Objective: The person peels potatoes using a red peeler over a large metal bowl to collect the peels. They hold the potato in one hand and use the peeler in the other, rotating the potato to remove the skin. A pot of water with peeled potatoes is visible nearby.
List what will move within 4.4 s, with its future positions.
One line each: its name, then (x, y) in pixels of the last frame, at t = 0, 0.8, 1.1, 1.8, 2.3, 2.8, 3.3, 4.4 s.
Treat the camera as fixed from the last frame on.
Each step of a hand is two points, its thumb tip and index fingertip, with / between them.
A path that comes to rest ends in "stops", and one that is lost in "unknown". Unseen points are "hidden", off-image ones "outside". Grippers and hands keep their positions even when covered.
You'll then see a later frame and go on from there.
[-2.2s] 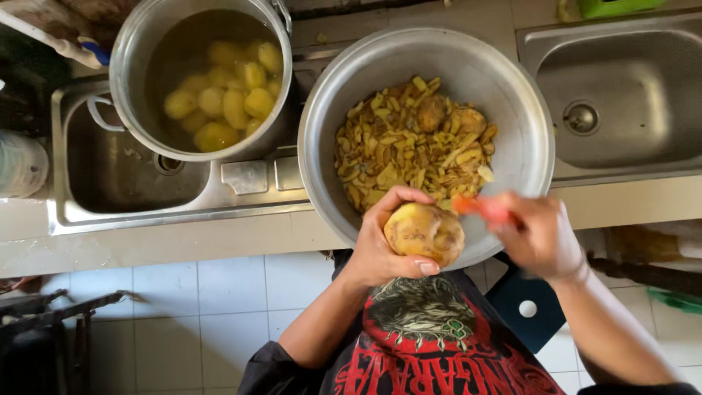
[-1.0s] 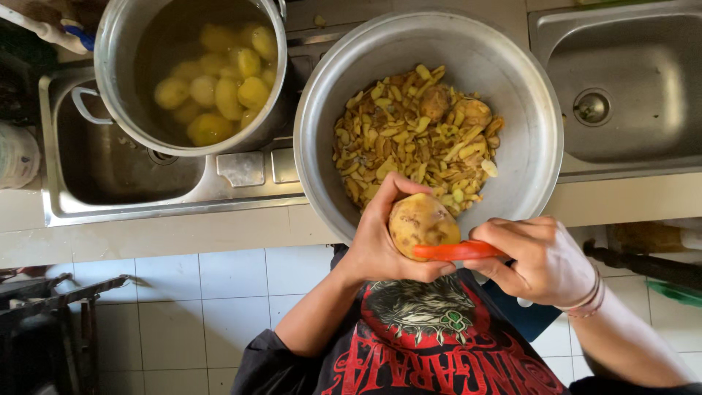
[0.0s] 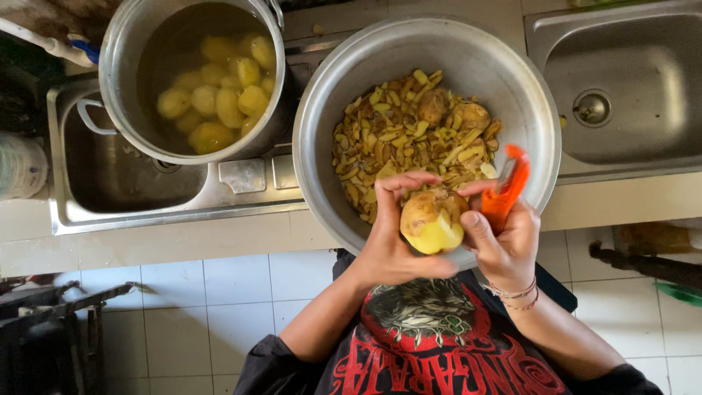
red vegetable peeler: (506, 189) (458, 234) (480, 191) (498, 170) (449, 235) (454, 236) (491, 192) (484, 141)
large potato: (433, 221) (418, 218) (410, 216) (403, 249) (414, 210) (413, 226) (438, 222) (416, 245)
left hand: (450, 251)/(416, 184) (383, 193)/(417, 188) (369, 200)/(411, 190) (359, 231)/(409, 202) (384, 185)/(411, 183) (389, 212)/(398, 185) (457, 261)/(439, 194) (404, 269)/(408, 202)
right hand: (463, 211)/(466, 192) (466, 219)/(474, 221) (485, 209)/(482, 214) (498, 192)/(493, 203) (454, 239)/(462, 228) (464, 241)/(469, 234) (479, 226)/(451, 191) (486, 158)/(501, 167)

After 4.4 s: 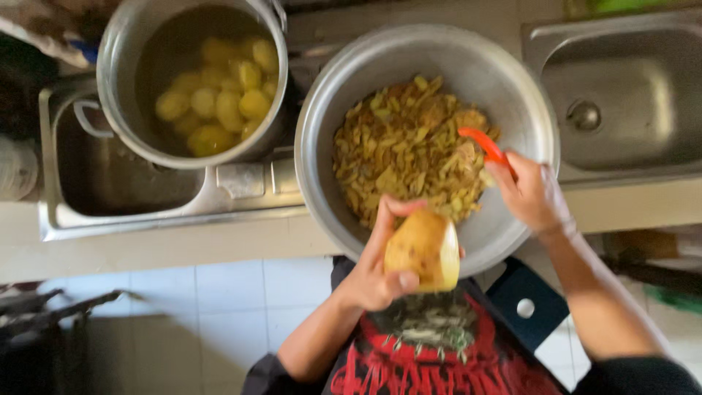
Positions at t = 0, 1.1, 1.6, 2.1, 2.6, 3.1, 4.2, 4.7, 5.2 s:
red vegetable peeler: (486, 146) (446, 201) (483, 151) (470, 203) (524, 142) (470, 162) (472, 220) (456, 240) (499, 141)
large potato: (423, 251) (415, 213) (412, 233) (420, 221) (420, 218) (422, 183) (429, 217) (426, 221) (424, 223)
left hand: (412, 276)/(414, 207) (437, 246)/(420, 187) (438, 251)/(413, 194) (440, 242)/(424, 181) (434, 236)/(418, 176) (445, 202)/(421, 148) (449, 253)/(439, 192) (445, 260)/(434, 199) (443, 251)/(422, 192)
right hand: (488, 163)/(502, 173) (451, 212)/(466, 202) (480, 160)/(496, 169) (476, 212)/(489, 211) (508, 156)/(514, 161) (466, 180)/(449, 181) (480, 210)/(493, 208) (474, 230)/(481, 221) (497, 177)/(514, 185)

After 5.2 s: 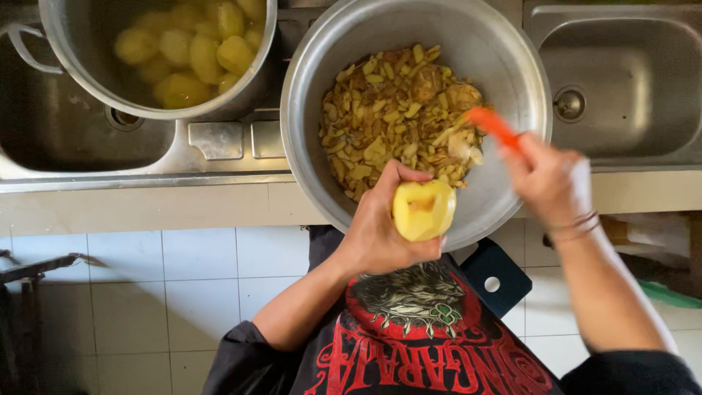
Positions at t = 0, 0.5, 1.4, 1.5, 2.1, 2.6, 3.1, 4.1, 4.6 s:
red vegetable peeler: (496, 129) (446, 182) (473, 163) (470, 160) (503, 154) (444, 219) (437, 206) (496, 184) (449, 233)
large potato: (423, 210) (415, 180) (430, 188) (426, 198) (421, 205) (414, 195) (411, 201) (432, 194) (409, 199)
left hand: (442, 238)/(423, 177) (432, 202)/(408, 149) (445, 221)/(421, 152) (447, 232)/(430, 158) (428, 229)/(424, 171) (434, 220)/(415, 152) (428, 211)/(407, 163) (446, 231)/(417, 154) (441, 248)/(421, 161)
right hand: (491, 166)/(506, 175) (449, 183)/(463, 185) (468, 180)/(459, 159) (460, 183)/(450, 164) (501, 167)/(500, 171) (451, 231)/(456, 227) (446, 209)/(451, 210) (463, 215)/(461, 171) (454, 238)/(468, 215)

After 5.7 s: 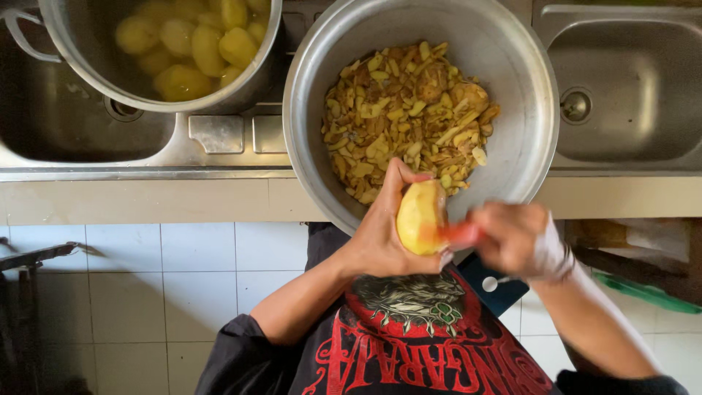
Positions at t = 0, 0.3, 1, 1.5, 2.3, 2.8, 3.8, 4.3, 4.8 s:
red vegetable peeler: (457, 234) (522, 164) (480, 181) (436, 217) (526, 149) (450, 210) (449, 240) (456, 251) (489, 225)
large potato: (422, 217) (429, 223) (401, 189) (418, 183) (382, 183) (409, 189) (426, 206) (426, 206) (430, 211)
left hand: (450, 267)/(427, 191) (449, 286)/(439, 198) (377, 164)/(403, 149) (398, 167)/(393, 156) (368, 161)/(361, 152) (402, 172)/(395, 158) (449, 254)/(443, 168) (451, 253)/(438, 168) (451, 267)/(446, 172)
right hand: (475, 211)/(482, 205) (518, 185)/(513, 183) (482, 198)/(468, 186) (442, 225)/(451, 213) (520, 160)/(522, 168) (457, 207)/(464, 202) (467, 241)/(476, 235) (474, 262)/(485, 249) (494, 235)/(496, 232)

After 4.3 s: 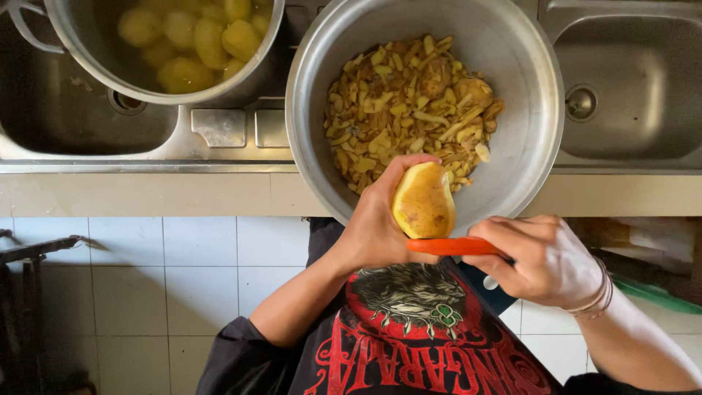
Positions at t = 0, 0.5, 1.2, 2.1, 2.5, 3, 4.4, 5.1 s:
red vegetable peeler: (453, 246) (487, 220) (454, 252) (445, 225) (459, 218) (505, 164) (487, 153) (484, 176)
large potato: (423, 201) (427, 206) (428, 213) (423, 202) (416, 202) (422, 207) (416, 226) (450, 224)
left hand: (448, 248)/(435, 162) (448, 262)/(444, 167) (443, 265)/(441, 176) (439, 236)/(422, 158) (442, 235)/(424, 160) (451, 255)/(433, 169) (438, 240)/(432, 204) (475, 248)/(450, 181)
right hand: (471, 257)/(483, 244) (492, 230)/(494, 227) (472, 259)/(480, 240) (461, 230)/(470, 220) (465, 228)/(473, 219) (505, 190)/(499, 178) (482, 167)/(492, 174) (457, 227)/(451, 201)

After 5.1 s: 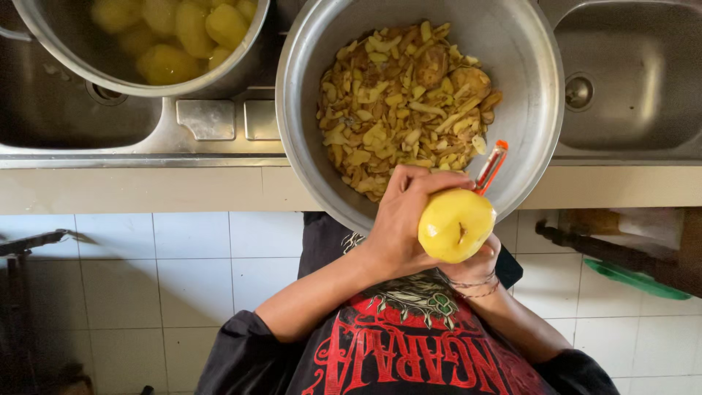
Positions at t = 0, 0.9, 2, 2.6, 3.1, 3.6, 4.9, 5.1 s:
red vegetable peeler: (489, 171) (468, 210) (459, 213) (452, 209) (501, 177) (552, 193) (530, 221) (522, 220)
large potato: (455, 225) (429, 213) (416, 203) (420, 217) (175, 15) hidden hidden hidden
small brown potato: (431, 65) (431, 65) (431, 65) (431, 65) (431, 65) (431, 65) (442, 125) (444, 137)
left hand: (480, 249)/(457, 181) (453, 255)/(447, 183) (437, 239)/(428, 183) (439, 260)/(434, 202) (190, 7)/outside (438, 60)/(440, 48) (415, 159)/(427, 121) (455, 169)/(464, 124)
right hand: (460, 224)/(454, 197) (474, 231)/(454, 203) (473, 211)/(480, 210) (454, 211)/(469, 206) (497, 191)/(493, 179) (544, 204)/(534, 189) (522, 235)/(501, 235) (512, 233)/(490, 228)

